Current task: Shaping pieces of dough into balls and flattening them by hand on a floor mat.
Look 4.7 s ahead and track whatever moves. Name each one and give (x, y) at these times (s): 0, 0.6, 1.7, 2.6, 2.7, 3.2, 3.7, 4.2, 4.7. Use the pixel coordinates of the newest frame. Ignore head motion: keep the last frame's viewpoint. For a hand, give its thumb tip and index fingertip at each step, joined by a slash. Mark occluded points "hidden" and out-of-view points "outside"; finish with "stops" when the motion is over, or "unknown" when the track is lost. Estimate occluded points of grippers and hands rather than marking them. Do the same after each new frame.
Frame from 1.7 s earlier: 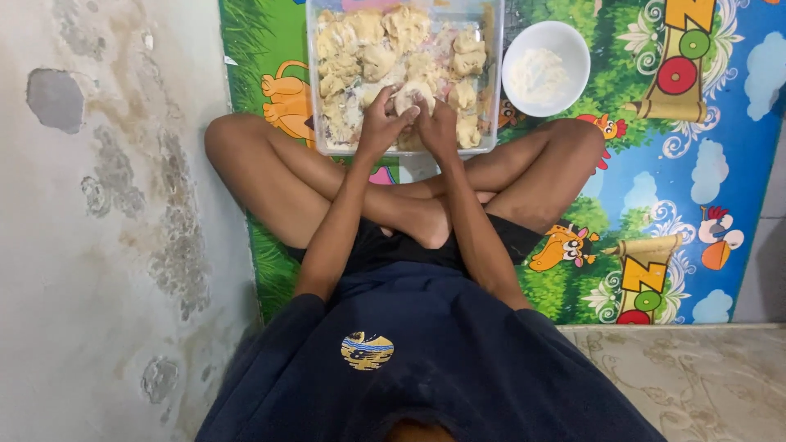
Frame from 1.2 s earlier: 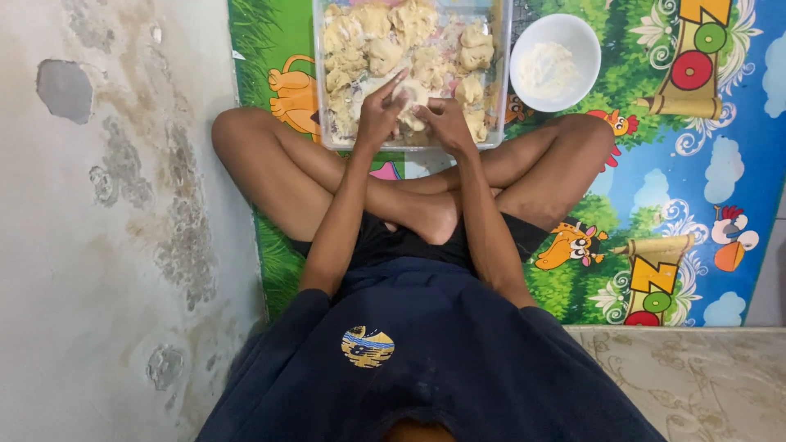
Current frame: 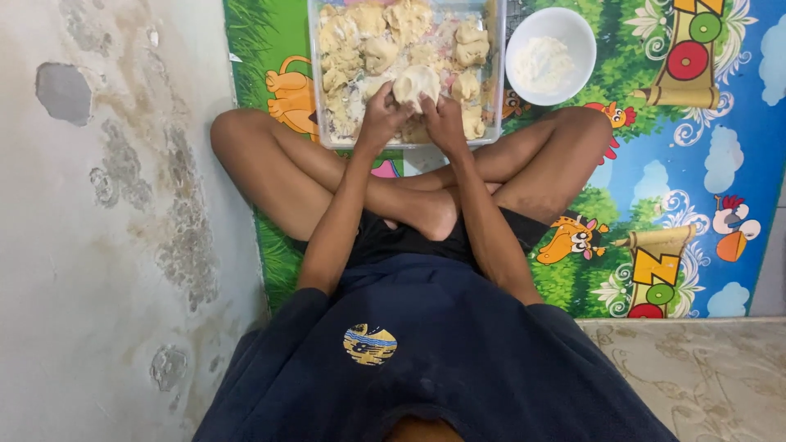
pale dough piece: (416, 86) (413, 99) (418, 96) (423, 102) (422, 101) (412, 114) (407, 104) (412, 116) (404, 106)
left hand: (413, 101)/(399, 79) (404, 102)/(389, 85) (420, 108)/(407, 76) (401, 114)/(404, 77) (414, 110)/(405, 86) (405, 102)/(417, 101) (408, 101)/(409, 84) (413, 112)/(415, 85) (395, 91)/(403, 85)
right hand: (424, 95)/(426, 119) (414, 104)/(424, 121) (424, 98)/(423, 112) (430, 95)/(428, 108) (425, 96)/(429, 116) (394, 129)/(418, 119) (422, 108)/(417, 117) (400, 121)/(411, 107) (409, 118)/(416, 109)

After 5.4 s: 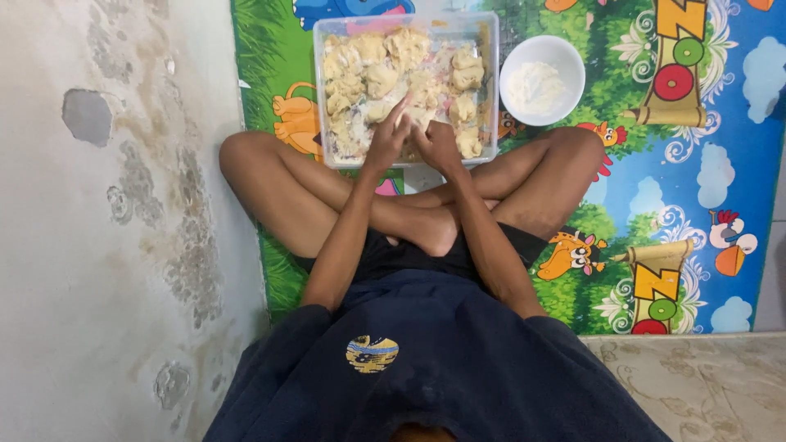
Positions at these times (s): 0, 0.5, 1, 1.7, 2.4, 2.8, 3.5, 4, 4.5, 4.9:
pale dough piece: (419, 117) (394, 117) (369, 120) (402, 117) (408, 127) (397, 131) (390, 124) (395, 133) (409, 129) (398, 133)
left hand: (409, 115)/(408, 95) (403, 111)/(405, 101) (378, 108)/(376, 110) (372, 101)/(401, 94) (398, 111)/(403, 117) (389, 108)/(391, 112) (365, 105)/(376, 118) (370, 99)/(395, 116) (393, 113)/(406, 98) (384, 98)/(397, 118)
right hand: (413, 126)/(432, 146) (394, 152)/(406, 142) (397, 143)/(406, 140) (428, 113)/(413, 97) (406, 127)/(415, 129) (401, 129)/(416, 146) (401, 129)/(411, 146) (409, 124)/(411, 130) (421, 111)/(422, 133) (413, 119)/(412, 136)

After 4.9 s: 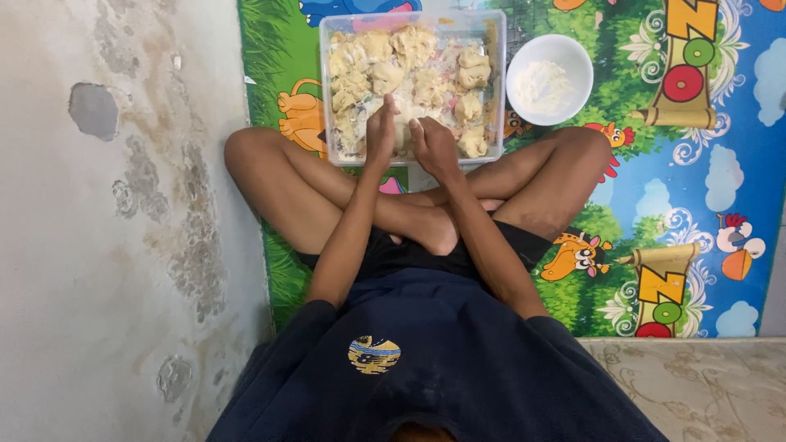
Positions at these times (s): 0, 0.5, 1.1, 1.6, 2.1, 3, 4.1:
pale dough piece: (400, 133) (385, 136) (420, 112) (404, 116) (405, 128) (412, 125) (406, 131)
left hand: (386, 97)/(400, 117) (361, 94)/(373, 117) (412, 122)/(385, 86) (400, 115)/(395, 105) (394, 112)/(399, 111) (414, 128)/(410, 101) (403, 117)/(403, 109)
right hand: (416, 119)/(415, 136) (409, 123)/(406, 129) (444, 103)/(436, 117) (419, 116)/(416, 102) (419, 114)/(425, 131) (432, 109)/(428, 131) (430, 113)/(425, 135)

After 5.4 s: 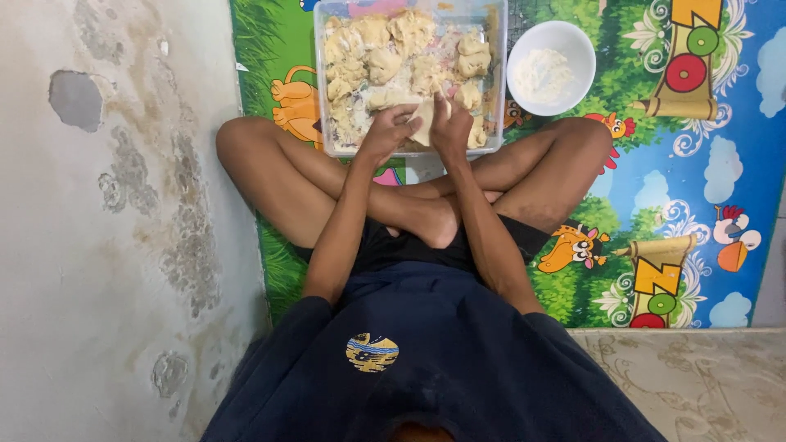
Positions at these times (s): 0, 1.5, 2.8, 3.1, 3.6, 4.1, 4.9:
pale dough piece: (424, 120) (418, 107) (410, 105) (408, 114) (415, 104) (406, 116) (405, 112)
left hand: (425, 117)/(417, 105) (411, 112)/(405, 104) (407, 104)/(405, 94) (405, 106)/(407, 94) (416, 112)/(410, 100) (406, 95)/(399, 96) (397, 103)/(398, 98)
right hand: (438, 95)/(435, 112) (435, 99)/(432, 103) (433, 96)/(430, 111) (423, 111)/(418, 105) (422, 107)/(422, 91) (421, 113)/(427, 85) (428, 106)/(435, 90)

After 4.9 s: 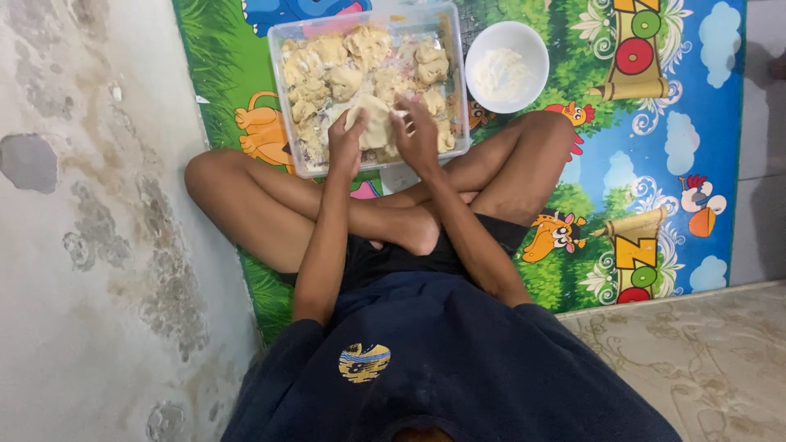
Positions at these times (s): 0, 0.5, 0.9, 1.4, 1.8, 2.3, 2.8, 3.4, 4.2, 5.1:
pale dough piece: (370, 120) (369, 116) (371, 112) (369, 115) (370, 116) (369, 117) (374, 116) (359, 114) (363, 106) (352, 104)
left hand: (360, 112)/(361, 107) (339, 101)/(365, 96) (372, 119)/(362, 97) (350, 103)/(364, 98) (345, 102)/(368, 100) (340, 103)/(364, 98) (368, 123)/(359, 99) (337, 99)/(367, 88) (316, 107)/(347, 101) (312, 107)/(337, 96)
right hand: (391, 113)/(396, 96) (485, 91)/(483, 74) (491, 84)/(489, 74) (516, 58)/(521, 49) (496, 44)/(493, 32) (375, 97)/(373, 81) (367, 96)/(361, 85) (351, 142)/(360, 91) (349, 159)/(342, 131) (362, 147)/(361, 112)

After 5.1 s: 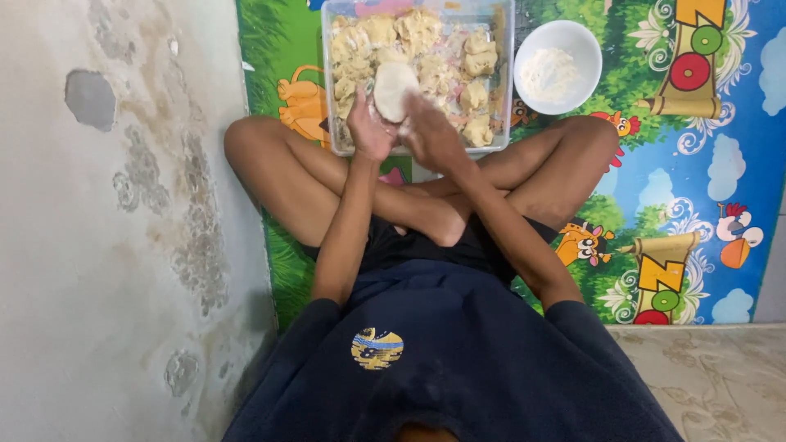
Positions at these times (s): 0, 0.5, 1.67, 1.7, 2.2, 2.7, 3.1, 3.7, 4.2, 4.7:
pale dough piece: (395, 91) (407, 97) (407, 105) (408, 105) (419, 106) (379, 102) (375, 103) (369, 108) (414, 107) (417, 106)
left hand: (356, 90)/(382, 81) (375, 86)/(400, 81) (403, 99)/(398, 87) (402, 97)/(399, 87) (418, 102)/(412, 81) (380, 88)/(379, 82) (388, 100)/(384, 92) (377, 83)/(376, 107) (405, 99)/(416, 95) (401, 91)/(403, 85)
right hand: (402, 133)/(406, 98) (411, 118)/(426, 82) (413, 118)/(428, 95) (414, 117)/(428, 96) (434, 101)/(430, 106) (443, 98)/(430, 96) (443, 97)/(429, 96) (443, 95)/(430, 96) (429, 106)/(435, 81) (442, 93)/(441, 88)

